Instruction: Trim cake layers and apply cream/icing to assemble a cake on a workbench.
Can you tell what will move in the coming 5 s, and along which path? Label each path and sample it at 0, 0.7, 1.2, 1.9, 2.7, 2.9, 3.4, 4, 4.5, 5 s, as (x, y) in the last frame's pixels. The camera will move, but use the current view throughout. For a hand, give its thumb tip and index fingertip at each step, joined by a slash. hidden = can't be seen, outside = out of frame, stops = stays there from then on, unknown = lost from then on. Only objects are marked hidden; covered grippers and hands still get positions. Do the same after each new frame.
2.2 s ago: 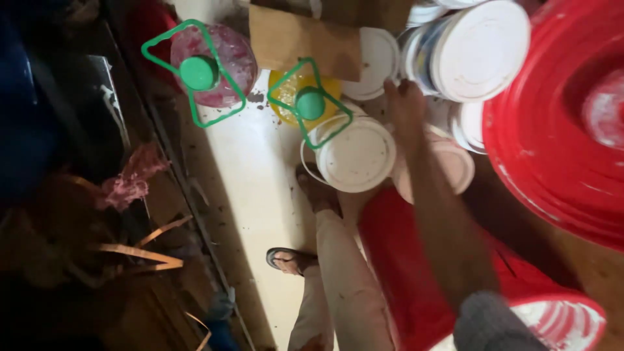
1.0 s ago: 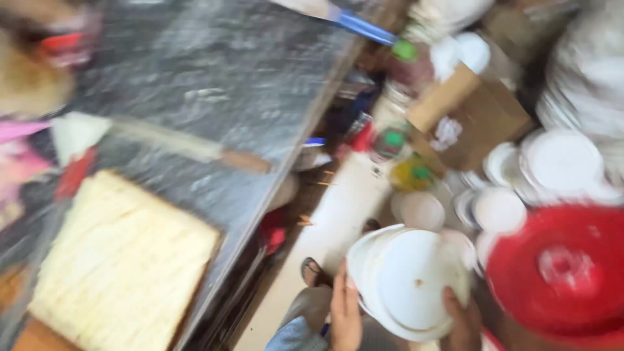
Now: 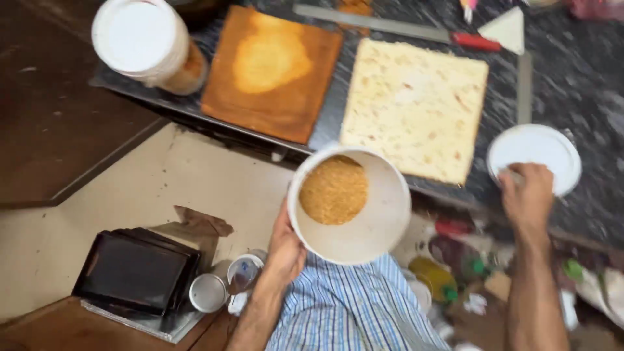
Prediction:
small white bucket of crumbs: (349, 205) (352, 169) (295, 112) (270, 133) (268, 135) (279, 139) (261, 138) (276, 140) (277, 148) (308, 139)
white bucket lid: (534, 159) (514, 140) (514, 140) (514, 140) (514, 140) (514, 140) (514, 140) (514, 140) (514, 140) (535, 155)
left hand: (310, 222)/(300, 187) (306, 191)/(301, 140) (262, 157)/(244, 114) (244, 167)/(230, 132) (246, 169)/(237, 133) (255, 168)/(245, 131) (242, 174)/(228, 137) (250, 172)/(237, 130) (254, 177)/(244, 141) (276, 169)/(265, 130)
right hand: (506, 176)/(518, 174) (330, 176)/(326, 160) (438, 86)/(437, 83) (435, 96)/(433, 98) (505, 108)/(497, 111) (481, 145)/(477, 148) (394, 122)/(392, 127) (495, 91)/(483, 88) (464, 139)/(456, 136) (494, 184)/(506, 172)

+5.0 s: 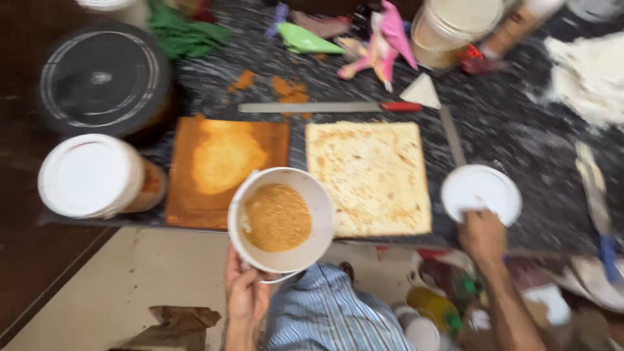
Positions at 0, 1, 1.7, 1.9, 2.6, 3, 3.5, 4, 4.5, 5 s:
small white bucket of crumbs: (281, 220) (261, 97) (226, 45) stops
white bucket lid: (481, 195) (354, 82) (203, 11) (213, 25) stops
brown-crusted square cake layer: (226, 168) (226, 168) (226, 168) (221, 158) (291, 182) (385, 163) (363, 161) (368, 165) (373, 161) (370, 167)
left hand: (259, 271)/(239, 232) (215, 125)/(206, 90) (208, 83)/(199, 69) (208, 150)/(177, 132) (241, 182)/(230, 166) (329, 168)/(319, 155) (328, 163)/(295, 142) (324, 175)/(299, 156) (347, 181)/(317, 159) (376, 160)/(367, 131)
right hand: (457, 223)/(463, 211) (354, 137)/(360, 120) (214, 45)/(189, 11) (247, 142)/(264, 109) (330, 176)/(334, 153) (422, 169)/(424, 149) (361, 162)/(374, 133) (352, 180)/(363, 145) (367, 184)/(378, 150) (381, 148)/(390, 124)

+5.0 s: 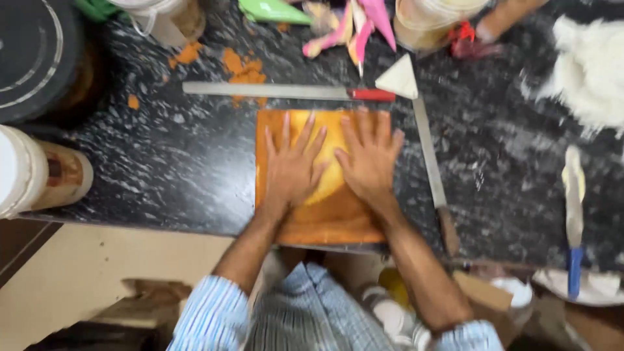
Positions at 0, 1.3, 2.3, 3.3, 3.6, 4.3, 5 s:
brown-crusted square cake layer: (325, 175) (322, 168) (317, 167) (307, 180) (308, 181) (266, 178) (270, 193)
left hand: (330, 170)/(322, 135) (274, 205)/(274, 177) (325, 244)/(342, 214) (382, 152)/(378, 120) (381, 158)/(376, 125) (296, 111)/(273, 109) (323, 132)/(308, 105)
right hand: (338, 155)/(351, 126) (288, 246)/(303, 234) (382, 218)/(402, 203) (386, 172)/(404, 141) (388, 160)/(391, 138) (377, 216)/(388, 195) (331, 178)/(343, 143)

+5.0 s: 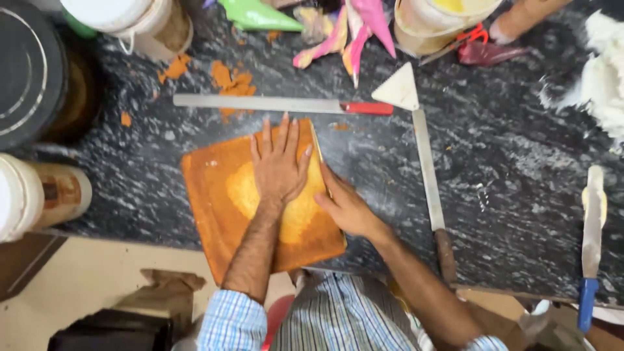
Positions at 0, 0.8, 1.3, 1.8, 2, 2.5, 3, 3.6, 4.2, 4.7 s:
brown-crusted square cake layer: (263, 200) (262, 197) (261, 195) (258, 194) (259, 194) (257, 191) (259, 188) (263, 184) (261, 194) (232, 216)
long knife with wooden handle: (433, 195) (433, 194) (348, 166) (327, 173) (329, 177) (329, 168) (331, 193) (331, 177) (370, 227) (345, 229)
left hand: (310, 145)/(295, 117) (316, 121)/(294, 101) (313, 150)/(306, 122) (315, 148)/(307, 122) (316, 149)/(309, 121) (317, 150)/(310, 123) (329, 198)/(323, 170) (329, 198)/(322, 171) (179, 247)/(223, 239) (173, 271)/(194, 253)
right hand: (320, 192)/(333, 155) (432, 255)/(448, 226) (351, 242)/(361, 230) (335, 244)/(346, 224) (337, 248)/(349, 228) (338, 238)/(351, 218) (345, 280)/(356, 259) (343, 257)/(352, 237) (365, 281)/(376, 263) (357, 287)/(364, 269)

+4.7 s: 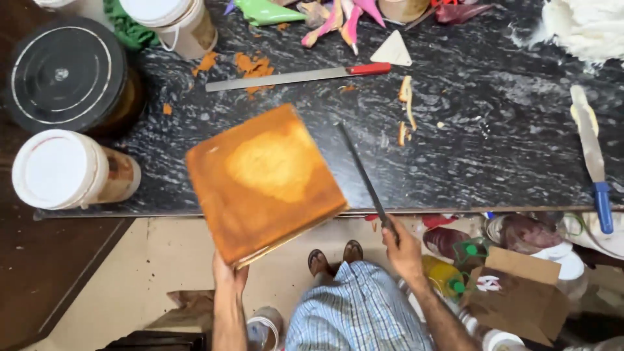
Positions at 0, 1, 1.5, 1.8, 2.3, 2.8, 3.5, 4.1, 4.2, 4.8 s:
brown-crusted square cake layer: (265, 183) (291, 145) (288, 140) (290, 136) (289, 138) (291, 134) (299, 143) (296, 141) (294, 140) (300, 157)
long knife with wooden handle: (368, 183) (354, 135) (353, 129) (358, 128) (360, 145) (359, 145) (383, 151) (360, 139) (356, 137) (400, 126)
long cake crust strip: hidden hidden hidden hidden (352, 108) (352, 108) (387, 120) (410, 110) stops
left hand: (220, 234)/(235, 222) (345, 113)/(339, 90) (344, 111)/(339, 89) (346, 111)/(342, 89) (354, 156)/(350, 131) (355, 153)/(351, 129) (354, 148)/(347, 123) (346, 110)/(342, 89) (346, 111)/(342, 89) (269, 91)/(249, 76)
right hand: (388, 227)/(392, 213) (357, 193)/(370, 192) (357, 191)/(370, 191) (357, 187)/(370, 188) (361, 205)/(375, 202) (361, 214)/(372, 213) (375, 206)/(386, 206) (363, 194)/(373, 194) (362, 199)/(372, 198) (372, 209)/(392, 196)

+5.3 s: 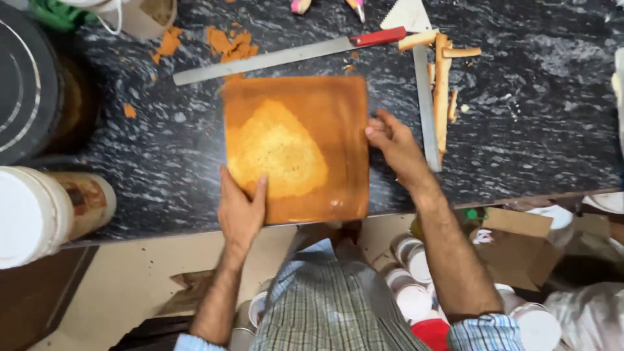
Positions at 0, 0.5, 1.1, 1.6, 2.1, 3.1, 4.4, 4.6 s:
brown-crusted square cake layer: (295, 149) (292, 150) (287, 144) (286, 144) (283, 146) (291, 139) (302, 147) (300, 156)
long knife with wooden handle: (427, 117) (416, 151) (368, 147) (368, 142) (368, 142) (361, 147) (412, 150) (422, 154)
long cake crust strip: hidden hidden hidden hidden (366, 114) (366, 114) (427, 127) (438, 126)
left hand: (261, 176)/(219, 164) (361, 123)/(345, 87) (355, 104)/(351, 74) (355, 106)/(351, 75) (362, 159)/(360, 129) (365, 160)/(360, 131) (363, 169)/(357, 132) (263, 85)/(236, 64)
right hand: (372, 135)/(379, 117) (398, 211)/(418, 189) (365, 211)/(380, 214) (365, 206)/(377, 208) (364, 212)/(375, 212) (365, 230)/(376, 229) (393, 213)/(413, 208) (371, 227)/(387, 208)

